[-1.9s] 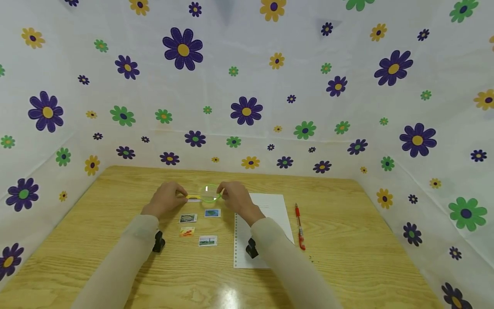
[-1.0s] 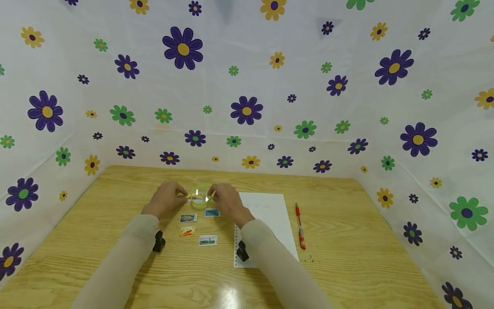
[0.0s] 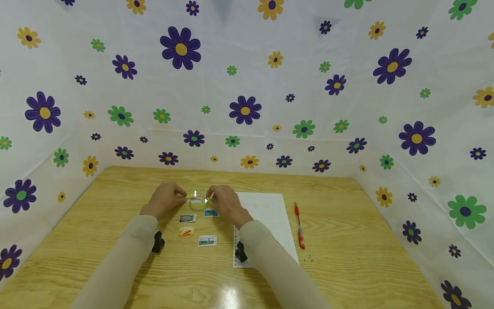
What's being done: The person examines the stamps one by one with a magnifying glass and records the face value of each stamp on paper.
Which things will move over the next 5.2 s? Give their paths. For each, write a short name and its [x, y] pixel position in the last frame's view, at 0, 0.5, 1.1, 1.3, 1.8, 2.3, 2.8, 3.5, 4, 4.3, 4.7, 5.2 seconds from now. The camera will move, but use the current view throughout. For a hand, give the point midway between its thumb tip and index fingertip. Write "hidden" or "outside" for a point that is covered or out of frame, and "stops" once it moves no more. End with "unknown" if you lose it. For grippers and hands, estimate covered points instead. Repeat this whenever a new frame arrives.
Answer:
green magnifying glass: [199, 198] [198, 198] [224, 191] [238, 189] [272, 193] [296, 197] [314, 205] [320, 210] stops
left hand: [190, 196] [190, 196] [190, 196] [190, 196] [190, 196] [190, 196] [190, 196] [190, 196] [201, 194] [221, 205] [240, 225] [241, 235]
right hand: [212, 196] [212, 197] [237, 192] [250, 191] [282, 194] [306, 200] [323, 208] [327, 213] [314, 207] [304, 210] [297, 210] [298, 213]

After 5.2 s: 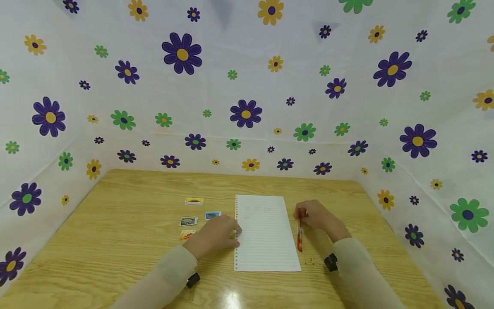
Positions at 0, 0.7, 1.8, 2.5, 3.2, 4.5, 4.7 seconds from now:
red pen: [299, 230] [296, 197] [276, 203] stops
right hand: [299, 216] [289, 205] [263, 209] stops

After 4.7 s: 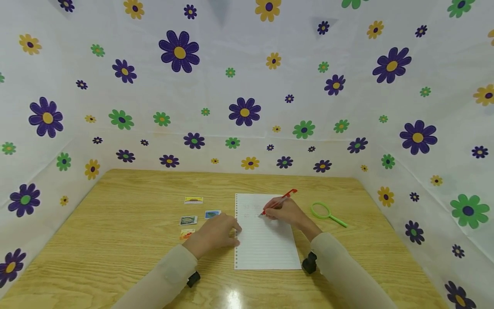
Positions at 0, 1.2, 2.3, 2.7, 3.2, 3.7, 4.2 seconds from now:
red pen: [279, 202] [281, 202] [292, 198] [301, 210] [299, 225] [301, 230] hidden
right hand: [266, 209] [268, 208] [280, 201] [293, 203] [298, 209] [298, 216] unknown

